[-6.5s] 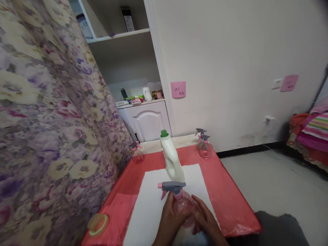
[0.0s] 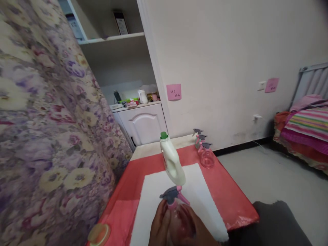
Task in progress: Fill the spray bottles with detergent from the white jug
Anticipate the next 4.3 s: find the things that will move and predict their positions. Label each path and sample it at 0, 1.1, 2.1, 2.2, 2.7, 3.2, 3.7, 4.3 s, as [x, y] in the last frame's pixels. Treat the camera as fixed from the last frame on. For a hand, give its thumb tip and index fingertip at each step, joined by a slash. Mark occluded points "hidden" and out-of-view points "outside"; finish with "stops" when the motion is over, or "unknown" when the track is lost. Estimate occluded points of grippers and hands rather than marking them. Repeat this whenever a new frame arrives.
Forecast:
round translucent pink bottle: [179, 220] [186, 225] [187, 224] [187, 224] [188, 223] [189, 222] [189, 224] [186, 225]
left hand: [167, 208]/[166, 199] [174, 208]/[178, 200] [177, 207]/[177, 199] [177, 208]/[177, 201] [177, 210]/[179, 200] [182, 204]/[176, 202] [179, 206]/[175, 201] [175, 203]/[173, 197]
right hand: [180, 245]/[179, 205] [186, 216]/[176, 212] [191, 219]/[182, 209] [191, 219]/[183, 209] [194, 212]/[182, 209] [187, 243]/[187, 207] outside/[186, 208] outside/[184, 212]

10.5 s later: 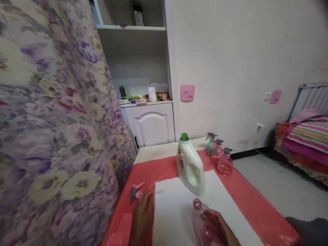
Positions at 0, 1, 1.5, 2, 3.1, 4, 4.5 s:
round translucent pink bottle: [206, 223] [179, 214] [179, 213] [178, 215] [175, 219] stops
white detergent jug with green spout: [190, 166] [190, 166] [189, 168] hidden [229, 204] [230, 201] [232, 198]
left hand: [153, 198]/[154, 193] [182, 217]/[175, 192] [184, 223]/[179, 195] [179, 221]/[177, 194] [182, 212]/[180, 194] [182, 206]/[183, 198] [182, 204]/[184, 198]
right hand: [209, 240]/[204, 212] [204, 178]/[207, 173] [197, 161]/[197, 175] unknown

